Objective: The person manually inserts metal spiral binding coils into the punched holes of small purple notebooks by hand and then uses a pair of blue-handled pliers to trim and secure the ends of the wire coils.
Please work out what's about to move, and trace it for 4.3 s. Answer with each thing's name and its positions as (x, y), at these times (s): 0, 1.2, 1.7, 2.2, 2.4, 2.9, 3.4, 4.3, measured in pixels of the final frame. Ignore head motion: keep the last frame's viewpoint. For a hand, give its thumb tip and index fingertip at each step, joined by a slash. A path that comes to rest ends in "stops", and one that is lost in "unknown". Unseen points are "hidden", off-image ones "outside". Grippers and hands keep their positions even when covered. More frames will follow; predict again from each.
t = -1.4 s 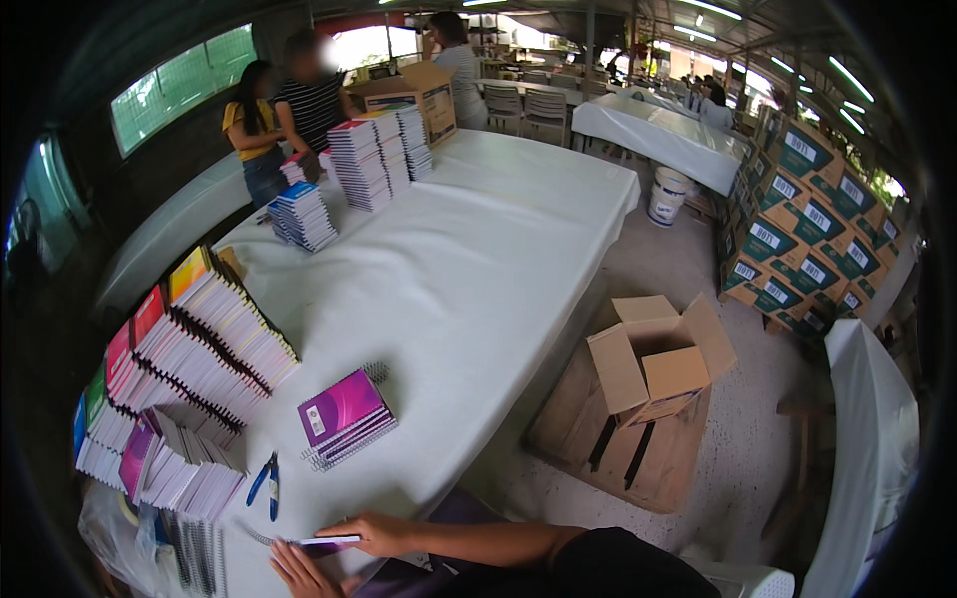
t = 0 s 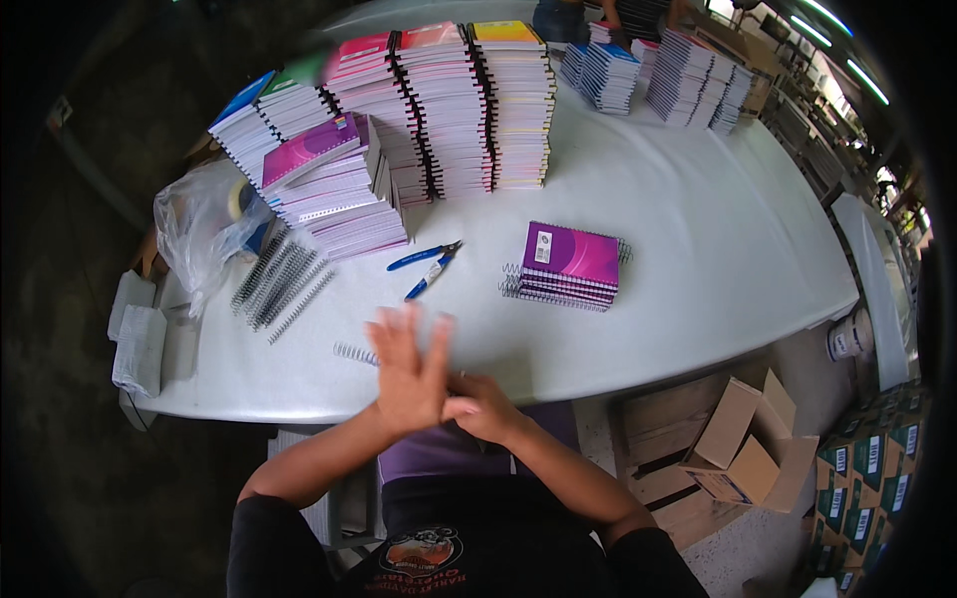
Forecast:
small purple notebook: hidden (434, 363) (592, 226) (571, 249) stops
small purple notebook: (311, 151) (311, 151) (311, 151) (311, 151) (311, 151) (304, 149) (465, 346) (483, 337)
metal spiral coil: (372, 359) (391, 346) (613, 193) (582, 229) stops
left hand: (468, 403)/(433, 335) (467, 376)/(473, 364) (586, 256)/(571, 211) (542, 250)/(525, 241) (541, 248)/(521, 237) (307, 181)/(304, 158) (430, 344)/(437, 325) (390, 329)/(405, 302)
right hand: (444, 403)/(431, 375) (445, 377)/(445, 367) (644, 260)/(648, 241) (608, 263)/(614, 253) (605, 264)/(613, 255) (551, 308)/(577, 275) (484, 351)/(477, 336) (498, 346)/(490, 324)

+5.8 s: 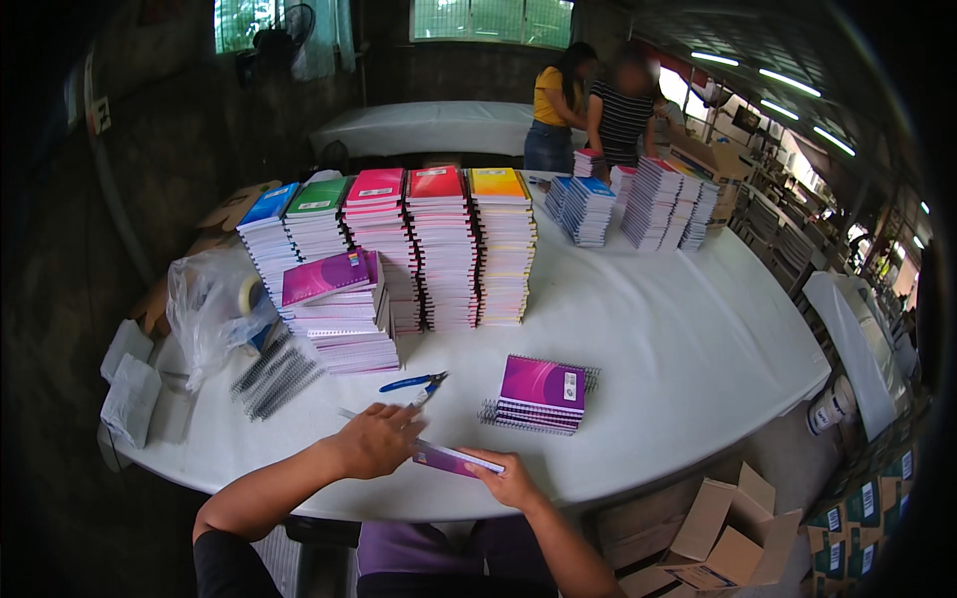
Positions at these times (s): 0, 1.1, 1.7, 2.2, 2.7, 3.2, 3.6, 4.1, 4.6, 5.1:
small purple notebook: (453, 460) (424, 509) (427, 505) (434, 472) (435, 468) (449, 475) (549, 381) stops
small purple notebook: (326, 277) (326, 277) (326, 277) (326, 277) (326, 277) (326, 277) (326, 277) (326, 277) (401, 379) (459, 468)
metal spiral coil: (374, 426) hidden (368, 471) (396, 455) (401, 454) (413, 455) (537, 402) stops
left hand: (418, 449)/(420, 426) (430, 523)/(375, 453) (453, 526)/(425, 464) (453, 484)/(461, 467) (463, 487)/(470, 476) (471, 475)/(475, 447) (526, 410)/(524, 384) (483, 355)/(469, 349) (371, 397)/(378, 383) (410, 465)/(422, 447)
right hand: (467, 466)/(458, 449) (445, 507)/(423, 486) (431, 513)/(412, 483) (442, 483)/(441, 467) (446, 482)/(442, 469) (458, 474)/(460, 456) (575, 402)/(578, 380) (582, 398)/(597, 383) (416, 480)/(436, 448) (463, 475)/(457, 457)

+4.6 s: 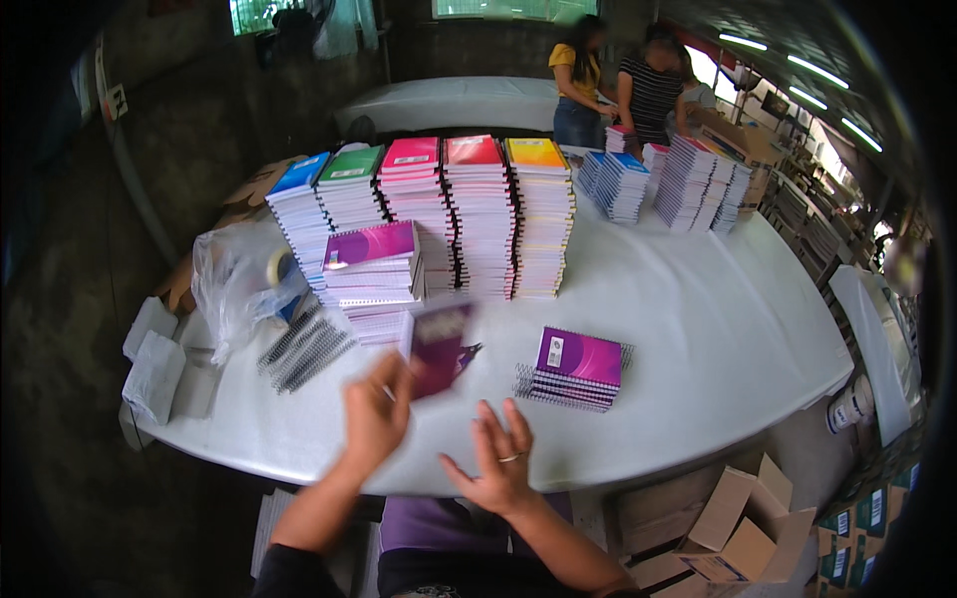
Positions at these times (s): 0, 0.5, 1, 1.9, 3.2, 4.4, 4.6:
small purple notebook: (438, 348) (491, 442) (487, 432) (486, 436) (474, 442) (445, 476) (450, 476)
metal spiral coil: hidden hidden (394, 391) (411, 415) (387, 416) (373, 442) (386, 443)
left hand: (406, 367)/(414, 353) (441, 439)/(454, 420) (398, 396)/(400, 402) (429, 402)/(417, 432) (443, 432)/(439, 414) (449, 489)/(394, 426) (464, 509)/(428, 444)
right hand: (449, 454)/(473, 420) (495, 450)/(489, 431) (500, 441)/(495, 419) (500, 446)/(492, 427) (488, 454)/(479, 432) (466, 482)/(442, 458) (462, 483)/(440, 456)

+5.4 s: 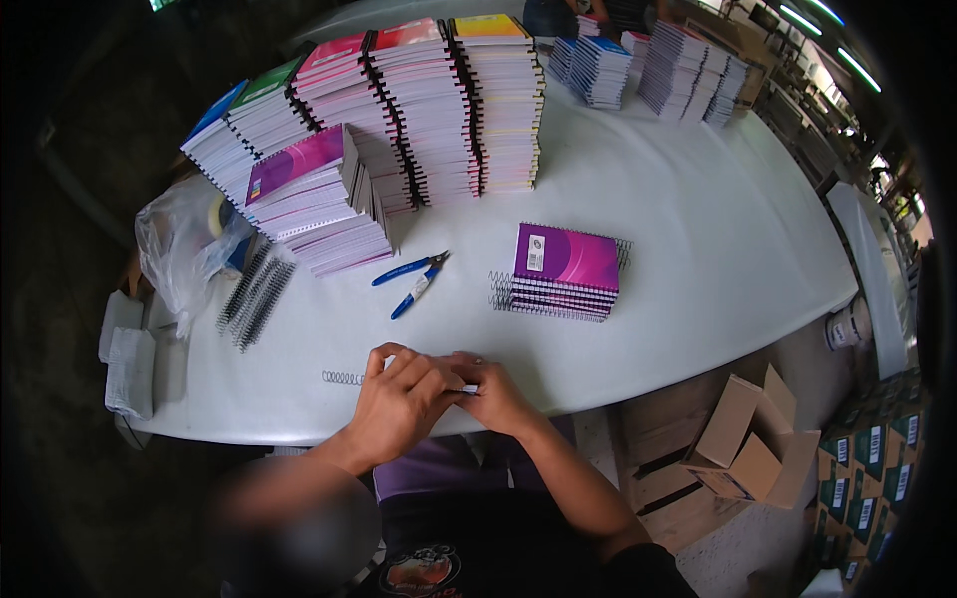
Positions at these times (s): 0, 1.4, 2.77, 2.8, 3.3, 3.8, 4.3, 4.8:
small purple notebook: (431, 384) (434, 385) (524, 313) (531, 302) (576, 248) (567, 256) stops
small purple notebook: (295, 163) (295, 163) (295, 163) (295, 163) (295, 163) (295, 163) (299, 162) (453, 355)
metal spiral coil: (374, 380) (388, 371) (542, 270) (553, 258) (580, 223) (578, 232) stops
left hand: (443, 408)/(449, 383) (458, 391)/(465, 364) (462, 326)/(411, 269) (471, 325)/(429, 272) (563, 269)/(561, 253) (528, 257)/(511, 251) (309, 188)/(301, 148) (403, 383)/(393, 343)
right hand: (443, 394)/(433, 375) (439, 388)/(436, 377) (548, 339)/(542, 312) (568, 333)/(559, 303) (618, 277)/(627, 256) (597, 270)/(612, 287) (646, 279)/(660, 271) (472, 344)/(463, 336)

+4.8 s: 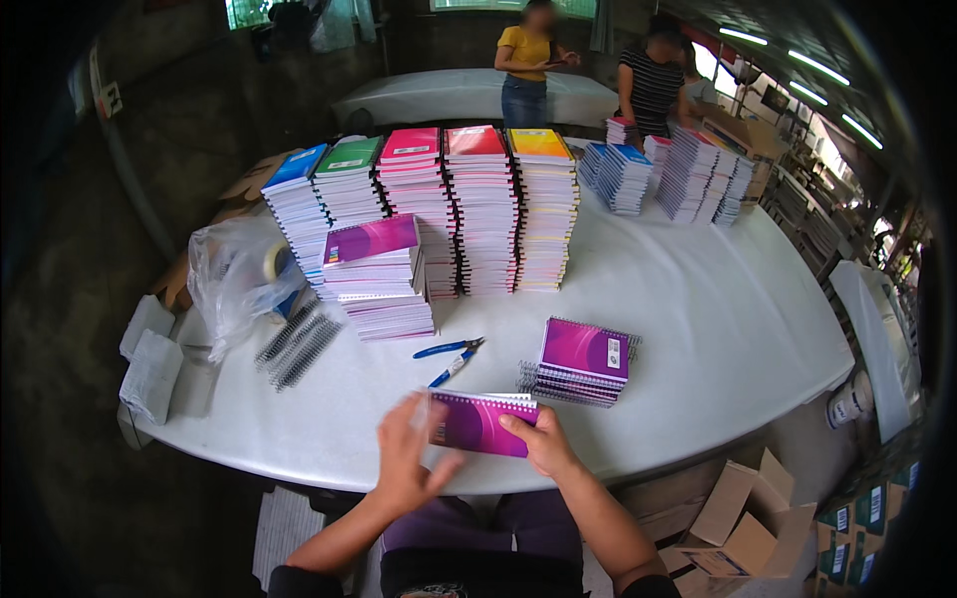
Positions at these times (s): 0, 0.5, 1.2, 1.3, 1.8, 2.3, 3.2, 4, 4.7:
small purple notebook: (481, 425) (478, 431) (480, 421) (482, 421) (483, 419) (481, 422) (473, 430) (466, 448) (454, 476)
metal spiral coil: hidden hidden (356, 356) (396, 394) (406, 395) (400, 396) (399, 407) (367, 419) hidden
left hand: (435, 443)/(435, 407) (406, 429)/(414, 398) (358, 376)/(368, 370) (403, 403)/(406, 411) (420, 396)/(413, 405) (428, 405)/(424, 390) (429, 417)/(429, 403) (434, 446)/(433, 400) (455, 486)/(393, 414)
right hand: (500, 417)/(492, 410) (485, 442)/(476, 423) (488, 432)/(481, 409) (491, 430)/(483, 407) (493, 428)/(486, 408) (491, 431)/(481, 411) (484, 437)/(475, 415) (481, 460)/(467, 437) (470, 478)/(448, 461)

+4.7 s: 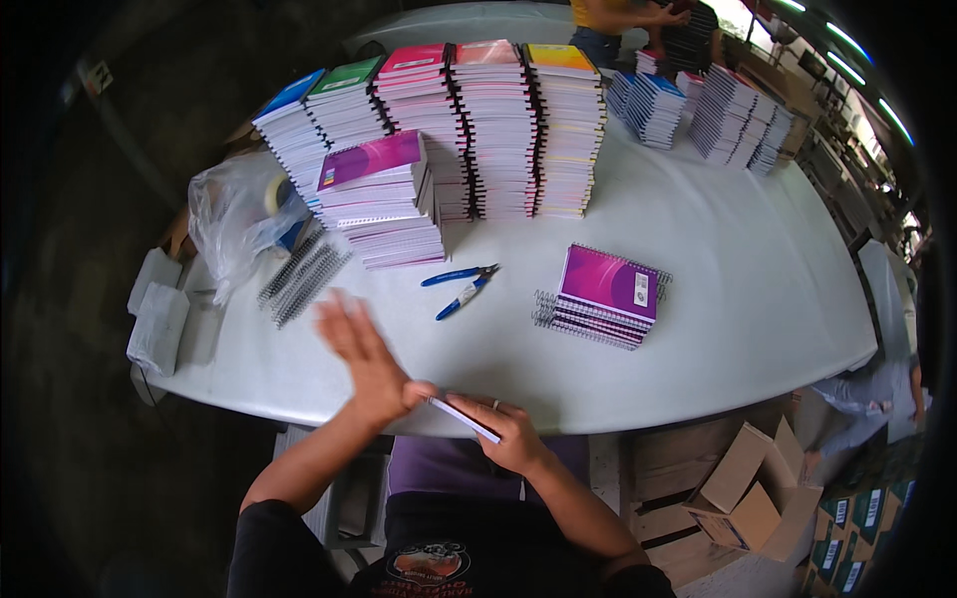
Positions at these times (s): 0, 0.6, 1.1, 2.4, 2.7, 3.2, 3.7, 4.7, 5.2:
small purple notebook: (461, 417) (458, 412) (449, 372) (498, 397) (501, 412) (506, 443) (584, 377) (607, 278) (611, 282)
metal spiral coil: hidden hidden (436, 351) (464, 368) (474, 381) (510, 394) (580, 347) (591, 302) (597, 308)
left hand: (460, 429)/(395, 348) (482, 448)/(438, 360) (494, 412)/(503, 372) (534, 400)/(540, 380) (543, 400)/(550, 390) (539, 414)/(549, 403) (561, 356)/(554, 322) (561, 268)/(551, 282) (569, 275)/(554, 292)
right hand: (478, 420)/(454, 401) (466, 421)/(450, 390) (470, 393)/(468, 381) (503, 401)/(499, 388) (511, 408)/(509, 393) (512, 419)/(515, 400) (631, 349)/(636, 329) (645, 305)/(656, 288) (650, 311)/(654, 307)

